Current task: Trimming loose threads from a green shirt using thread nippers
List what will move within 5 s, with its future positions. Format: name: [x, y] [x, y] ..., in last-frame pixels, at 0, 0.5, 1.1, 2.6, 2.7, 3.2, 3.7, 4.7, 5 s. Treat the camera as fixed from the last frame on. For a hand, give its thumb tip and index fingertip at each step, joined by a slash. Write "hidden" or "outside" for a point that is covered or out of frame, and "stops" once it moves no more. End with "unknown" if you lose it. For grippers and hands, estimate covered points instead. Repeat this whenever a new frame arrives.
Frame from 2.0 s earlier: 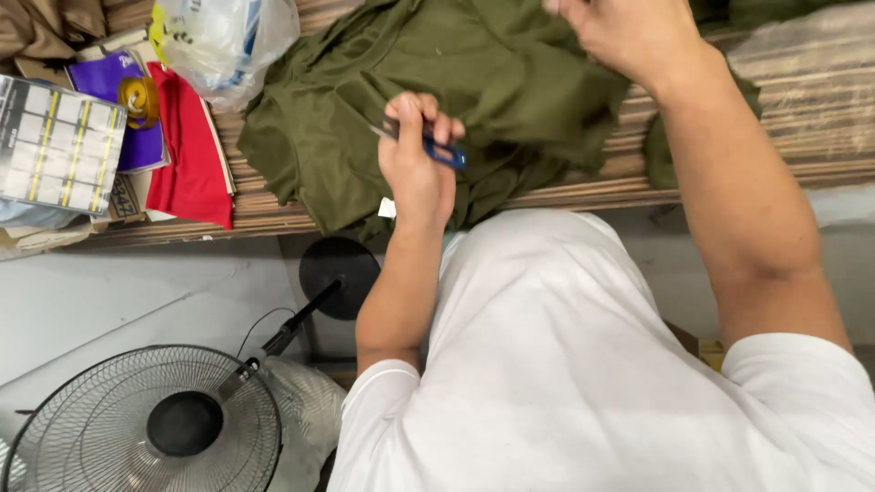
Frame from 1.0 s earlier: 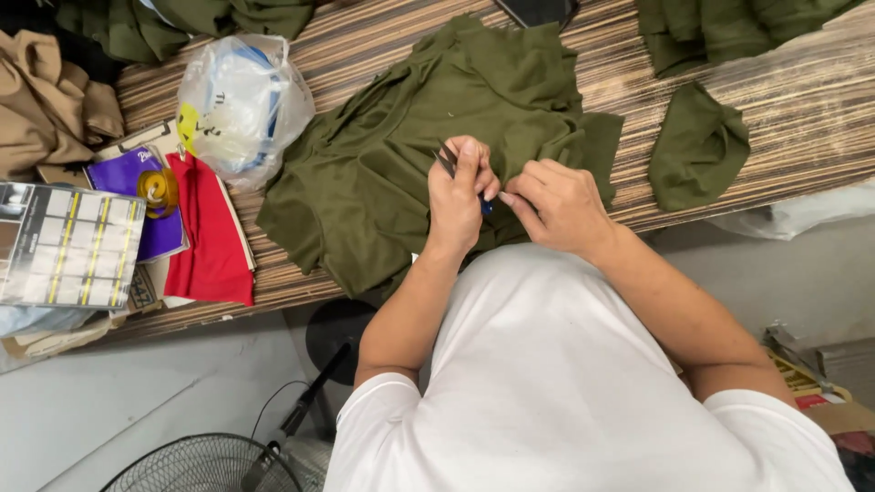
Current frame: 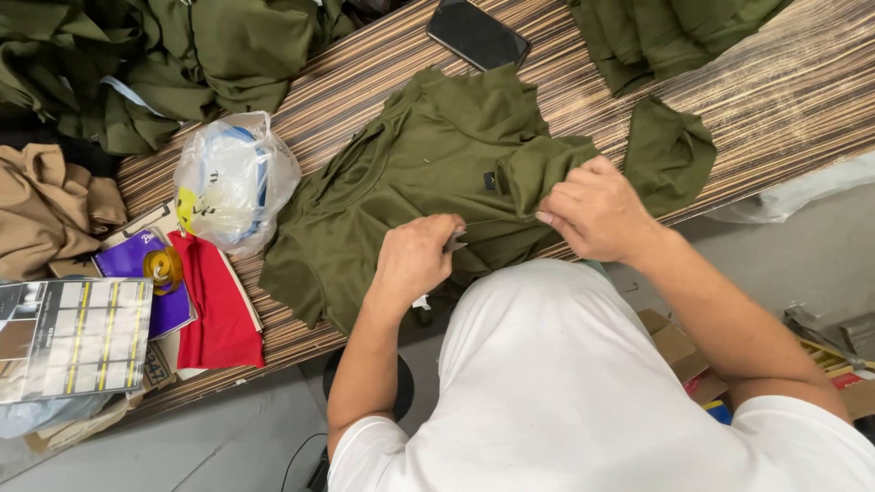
olive green shirt: [424, 194] [431, 189] [428, 172] [441, 194] [440, 196] [484, 196] [480, 191] [439, 201] [436, 198]
blue-handled thread nippers: [454, 242] [445, 229] [432, 216] [475, 214] [488, 212] [495, 221] [505, 231] hidden hidden
left hand: [449, 238]/[462, 230] [445, 192]/[454, 199] [436, 175]/[450, 175] [490, 200]/[477, 235] [510, 197]/[475, 235] [524, 246]/[535, 237] [518, 228]/[525, 217] [505, 413]/[462, 389] [581, 363]/[562, 349]
right hand: [538, 215]/[552, 213] [516, 230]/[519, 229] [487, 247]/[496, 230] [727, 280]/[749, 260] [728, 296]/[740, 291] [571, 225]/[554, 193] [552, 243]/[548, 213] [537, 196]/[537, 189] [534, 199]/[529, 191]

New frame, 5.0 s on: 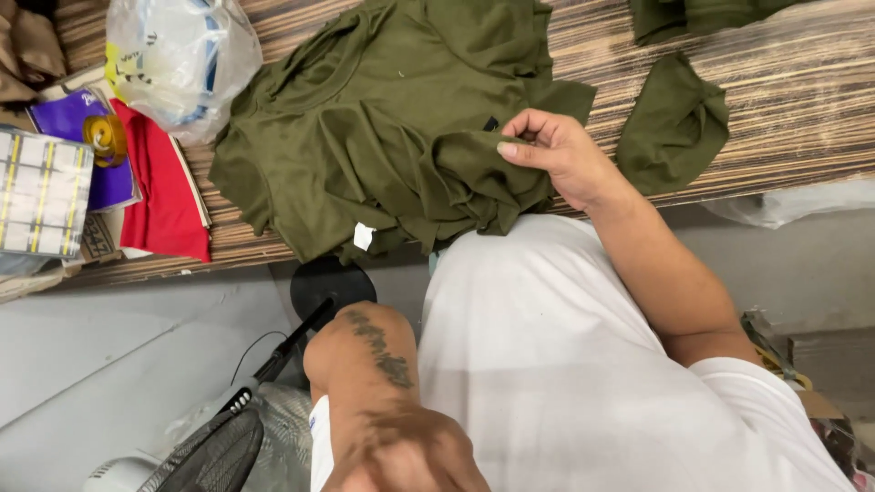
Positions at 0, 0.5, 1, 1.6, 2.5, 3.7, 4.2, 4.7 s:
blue-handled thread nippers: hidden hidden [423, 170] [515, 180] [510, 178] [507, 198] [479, 212] [471, 188]
left hand: [496, 335]/[485, 316] [419, 367]/[422, 385] [450, 173]/[429, 134] [525, 194]/[508, 148] [519, 192]/[502, 147] [525, 196]/[510, 153] [505, 195]/[487, 161] [493, 184]/[480, 150]
right hand: [505, 149]/[503, 139] [517, 145]/[518, 134] [539, 160]/[536, 154] [540, 153]/[528, 152] [538, 153]/[523, 152] [518, 185]/[517, 175] [515, 172]/[500, 160] [514, 169]/[512, 169]

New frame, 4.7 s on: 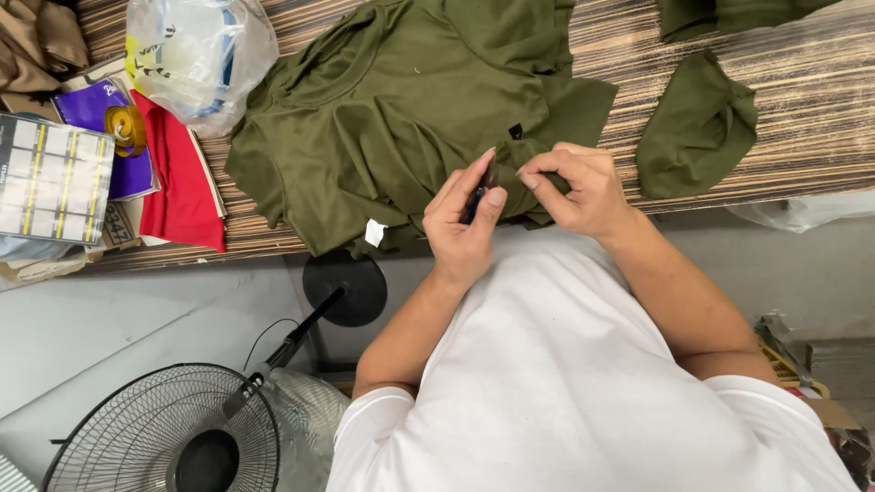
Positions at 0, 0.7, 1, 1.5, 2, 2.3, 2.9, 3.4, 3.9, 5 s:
olive green shirt: [414, 116] [407, 115] [406, 115] [406, 113] [406, 116] [406, 116] [401, 110] [387, 127] [385, 129] [380, 125]
blue-handled thread nippers: [480, 191] [425, 162] [496, 169] [464, 144] [493, 150] [492, 155] [363, 157] [464, 181] [435, 180] [447, 153]
left hand: [502, 188]/[490, 153] [458, 154]/[450, 128] [510, 166]/[535, 142] [498, 138]/[509, 136] [520, 150]/[505, 161] [515, 149]/[511, 160] [383, 138]/[391, 144] [494, 184]/[500, 160] [463, 183]/[470, 176] [464, 155]/[455, 156]
right hand: [524, 173]/[522, 173] [538, 156]/[535, 159] [529, 169]/[527, 176] [532, 170]/[526, 177] [529, 171]/[531, 172] [528, 171]/[526, 163] [568, 160]/[567, 165] [541, 166]/[530, 170] [511, 200]/[513, 176] [497, 171]/[497, 166]

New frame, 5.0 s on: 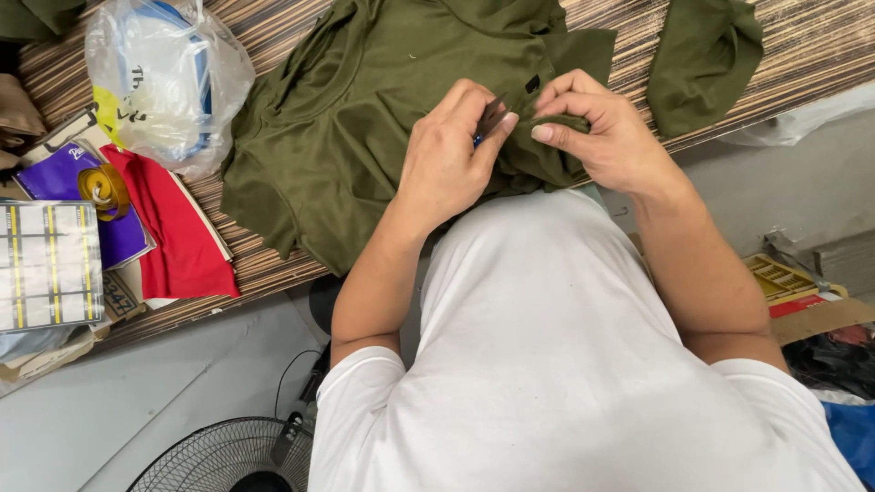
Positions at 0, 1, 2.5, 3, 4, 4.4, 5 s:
olive green shirt: [403, 109] [375, 108] [407, 100] [425, 108] [424, 96] [467, 91] [468, 92]
blue-handled thread nippers: [487, 120] [422, 97] [482, 145] [474, 109] [458, 69] [435, 65] [452, 67]
left hand: [508, 118]/[495, 122] [434, 56]/[447, 79] [475, 143]/[487, 133] [523, 106]/[474, 129] [495, 36]/[463, 82] [479, 51]/[446, 84] [514, 33]/[466, 80]
right hand: [534, 132]/[531, 127] [502, 68]/[524, 73] [549, 147]/[559, 143] [522, 148]/[537, 140] [543, 113]/[542, 116] [555, 123]/[564, 125] [532, 123]/[540, 122]

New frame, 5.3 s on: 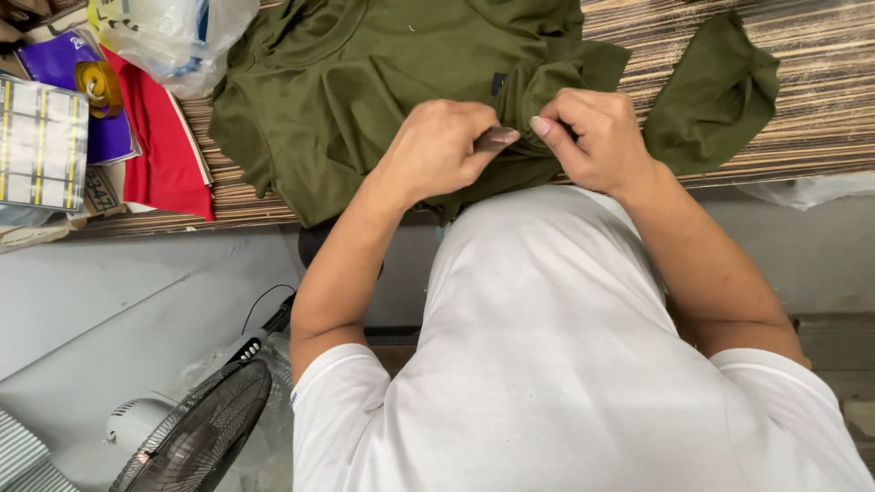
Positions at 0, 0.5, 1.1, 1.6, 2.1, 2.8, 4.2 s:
olive green shirt: [407, 85] [408, 92] [419, 91] [428, 82] [435, 84] [421, 91] [428, 103]
blue-handled thread nippers: [489, 139] [314, 78] [521, 163] [504, 71] [504, 70] [480, 96] [538, 138]
left hand: [509, 130]/[472, 138] [339, 57]/[337, 90] [549, 163]/[563, 145] [539, 67]/[503, 98] [551, 83]/[508, 94] [510, 87]/[499, 97] [572, 139]/[561, 101]
right hand: [537, 120]/[548, 128] [577, 122]/[578, 132] [559, 178]/[559, 134] [675, 267]/[686, 259] [555, 147]/[571, 132] [598, 143]/[606, 136] [753, 121]/[738, 118]

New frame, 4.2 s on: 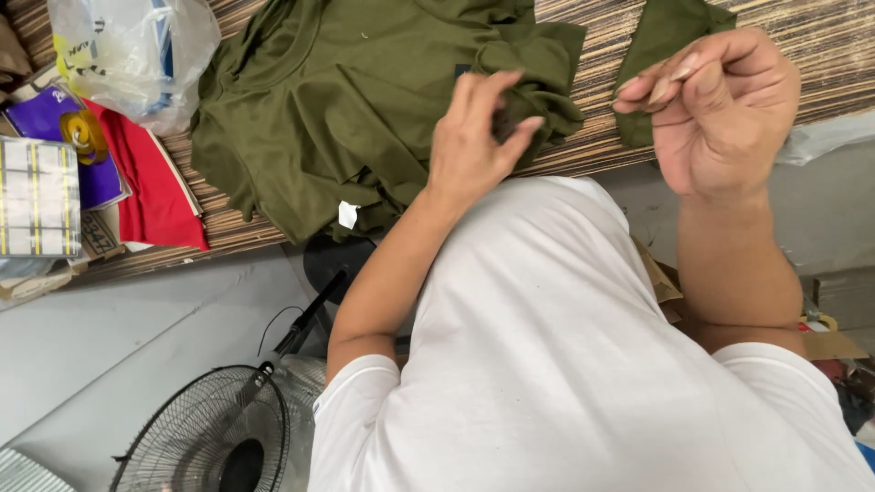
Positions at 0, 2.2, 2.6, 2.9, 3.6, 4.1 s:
olive green shirt: [383, 98] [379, 82] [375, 87] [390, 82] [401, 86] [374, 93]
blue-handled thread nippers: [500, 120] [525, 42] [567, 36] [533, 28] [592, 50] [434, 114]
left hand: [535, 117]/[517, 80] [540, 47]/[538, 6] [568, 48]/[577, 14] [554, 32]/outside [585, 64]/[569, 62] [461, 126]/[457, 125]

